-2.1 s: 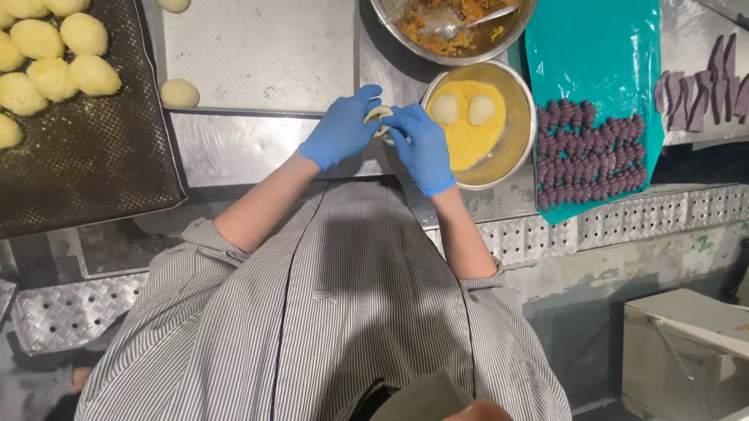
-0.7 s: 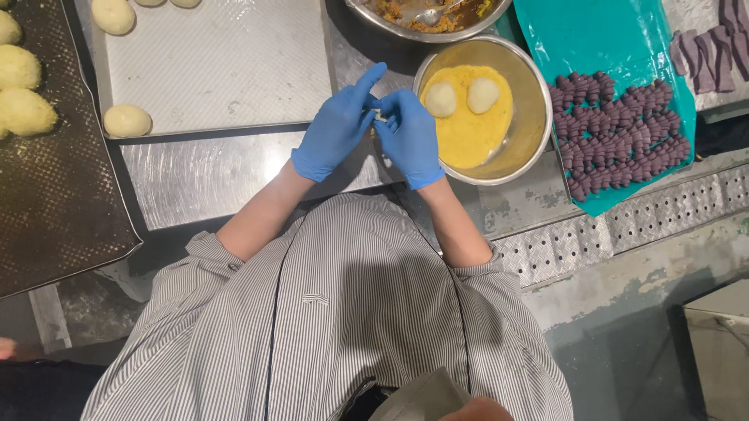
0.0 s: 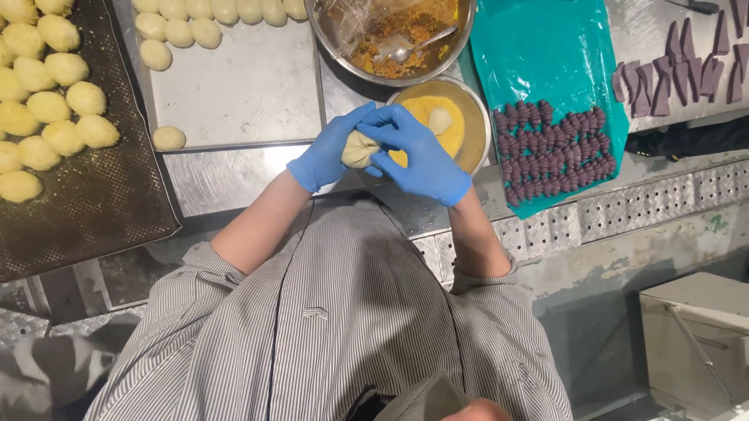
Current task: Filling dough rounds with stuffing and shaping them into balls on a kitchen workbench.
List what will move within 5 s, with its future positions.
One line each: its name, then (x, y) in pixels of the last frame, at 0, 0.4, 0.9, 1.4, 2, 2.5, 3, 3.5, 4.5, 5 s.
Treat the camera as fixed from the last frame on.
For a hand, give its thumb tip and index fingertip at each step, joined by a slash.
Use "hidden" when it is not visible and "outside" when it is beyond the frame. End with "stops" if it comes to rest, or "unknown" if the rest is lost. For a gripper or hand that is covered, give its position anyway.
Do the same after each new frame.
stuffed dough ball: (359, 150) (362, 134) (369, 124) (378, 97) (392, 107) (396, 109) (407, 124) (453, 123) stops
plain dough ball: (169, 139) (169, 139) (169, 139) (169, 139) (169, 139) (169, 139) (169, 139) (169, 139) (208, 117) (217, 112)
left hand: (365, 106)/(391, 117) (355, 88)/(380, 101) (369, 83)/(389, 104) (360, 63)/(384, 74) (391, 85)/(400, 71) (385, 84)/(400, 79) (420, 115)/(412, 55) (349, 135)/(355, 114) (207, 155)/(210, 150) (233, 125)/(223, 102)
right hand: (374, 158)/(362, 132) (365, 147)/(359, 108) (383, 135)/(367, 109) (380, 129)/(379, 85) (400, 141)/(413, 129) (382, 153)/(385, 127) (433, 120)/(412, 97) (474, 117)/(468, 105) (374, 141)/(372, 127) (369, 150)/(364, 139)

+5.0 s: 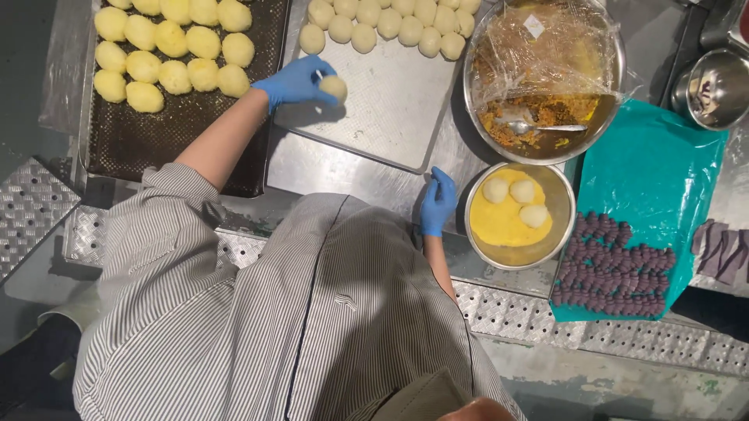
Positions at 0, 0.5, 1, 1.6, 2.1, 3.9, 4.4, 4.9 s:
plain dough ball: (332, 89) (407, 60) stops
pale dough round: (311, 39) (314, 35) (317, 32) (431, 181) (449, 191) (450, 181) (466, 156) (472, 164)
left hand: (333, 104)/(333, 79) (314, 34)/(309, 19) (318, 36)/(306, 31) (427, 185)/(434, 170) (418, 211)/(447, 194) (448, 199)/(462, 170) (460, 180)/(461, 160) (451, 198)/(462, 171)
right hand: (435, 179)/(436, 168) (433, 187)/(433, 176) (441, 199)/(443, 188) (442, 194)/(446, 182) (428, 207)/(446, 191) (438, 197)/(447, 178) (456, 184)/(466, 161) (463, 179)/(462, 157)

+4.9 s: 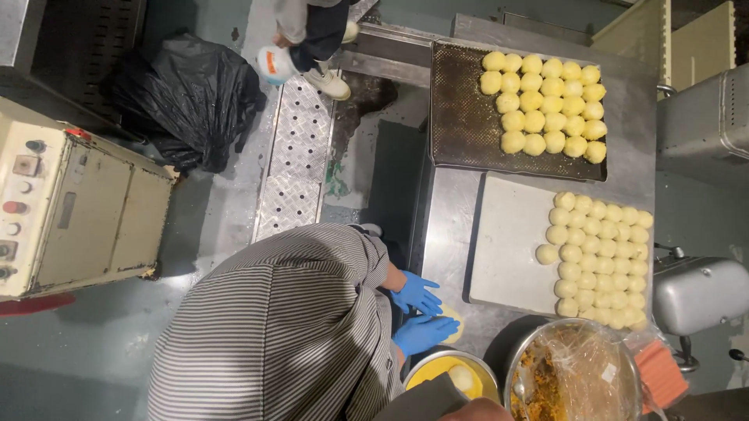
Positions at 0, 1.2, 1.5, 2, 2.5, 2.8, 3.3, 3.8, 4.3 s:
pale dough round: (447, 324) (436, 281) (434, 270) (436, 274) (434, 278) (428, 282) (422, 282) (411, 264) (524, 279)
left hand: (406, 315)/(434, 319) (414, 260)/(438, 268) (418, 260)/(445, 270) (416, 250)/(438, 265) (425, 260)/(434, 273) (427, 275)/(447, 291) (430, 284)/(433, 285) (412, 265)/(423, 274) (544, 273)/(547, 323)
right hand: (435, 317)/(451, 313) (414, 263)/(438, 272) (417, 264)/(437, 280) (409, 255)/(426, 285) (401, 242)/(423, 266) (412, 264)/(427, 283) (411, 276)/(424, 299) (407, 264)/(415, 269) (485, 296)/(514, 334)

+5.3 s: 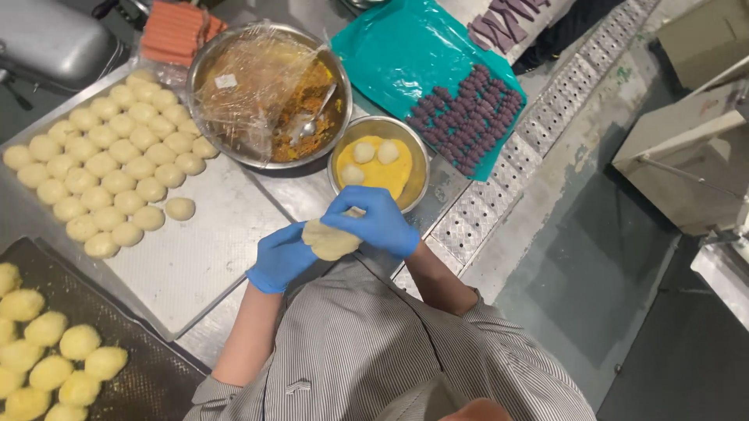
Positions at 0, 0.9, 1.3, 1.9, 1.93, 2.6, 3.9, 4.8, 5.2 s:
pale dough round: (331, 237) (311, 194) (253, 220) (241, 221) (240, 222) (237, 224) (208, 234) stops
metal spoon: (316, 115) (316, 115) (292, 135) (293, 145) (294, 145) (289, 127) (282, 145) (286, 155) (279, 171)
left hand: (300, 240)/(319, 229) (309, 201)/(323, 180) (248, 233)/(247, 205) (236, 234)/(236, 208) (235, 234)/(235, 207) (230, 235)/(232, 211) (196, 251)/(199, 225) stops
right hand: (330, 220)/(332, 215) (298, 208)/(301, 161) (309, 120)/(304, 114) (305, 120)/(308, 119) (305, 118)/(309, 118) (297, 110)/(299, 111) (304, 143)/(306, 142) (307, 155)/(313, 155) (299, 167)/(296, 164)

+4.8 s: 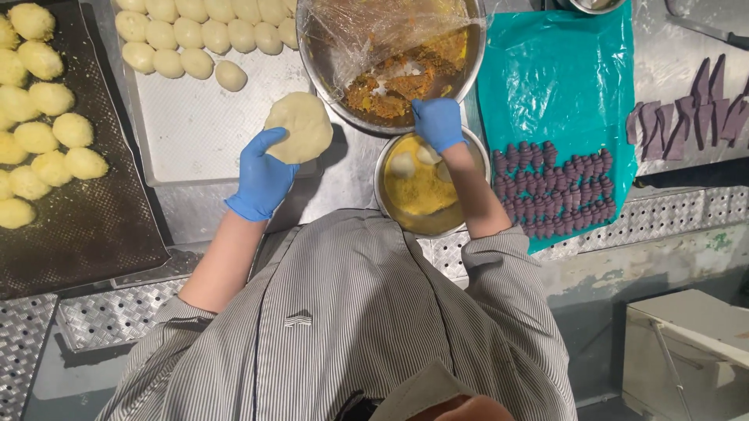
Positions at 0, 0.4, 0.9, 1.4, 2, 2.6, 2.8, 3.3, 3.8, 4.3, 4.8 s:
pale dough round: (297, 127) (296, 127) (295, 130) (303, 136) (320, 140) (375, 72) (367, 78) (363, 106) (355, 112) (347, 126) (349, 127)
metal spoon: (401, 98) (388, 110) (393, 105) (371, 105) (379, 113) (393, 75) (416, 66) hidden hidden hidden (416, 72)
left hand: (277, 135)/(293, 116) (275, 135)/(291, 114) (276, 136)/(292, 115) (285, 136)/(298, 120) (302, 130)/(324, 122) (351, 60)/(379, 50) (351, 67)/(372, 53) (363, 115)/(368, 74) (365, 124)/(358, 79) (341, 129)/(342, 75) (338, 127)/(353, 94)
right hand: (415, 109)/(420, 112) (402, 115)/(401, 111) (409, 106)/(415, 113) (387, 110)/(389, 108) (394, 120)/(394, 113) (414, 112)/(412, 94) (430, 103)/(431, 89) (399, 114)/(409, 102) (380, 130)/(379, 115) (372, 123)/(377, 87) (375, 129)/(372, 105)

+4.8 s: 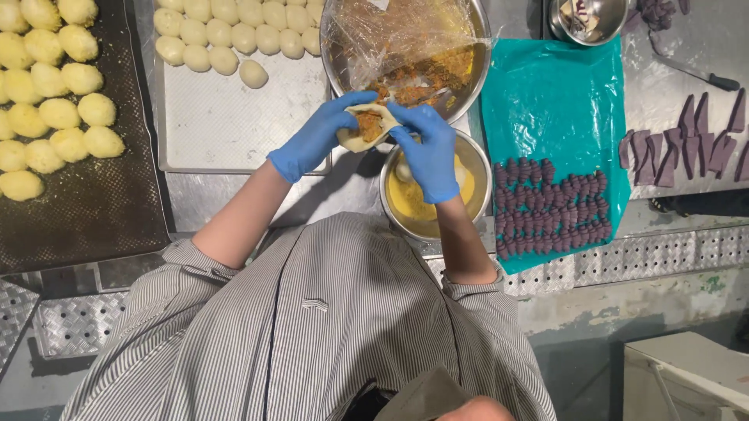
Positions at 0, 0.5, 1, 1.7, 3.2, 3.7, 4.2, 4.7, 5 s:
pale dough round: (367, 126) (398, 132) (397, 136) (398, 144) (418, 190) (428, 171) (429, 160) (435, 157) (445, 149)
left hand: (358, 124)/(375, 96) (386, 126)/(406, 107) (389, 130)/(392, 117) (401, 133)/(403, 125) (438, 159)/(445, 175) (450, 134)/(452, 159) (441, 117)/(447, 143) (442, 116)/(466, 137) (437, 111)/(459, 124)
right hand: (392, 131)/(392, 107) (415, 142)/(414, 126) (409, 148)/(405, 133) (406, 157)/(401, 144) (427, 200)/(435, 180) (437, 180)/(443, 155) (430, 172)/(439, 152) (442, 167)/(448, 140) (448, 163)/(460, 142)

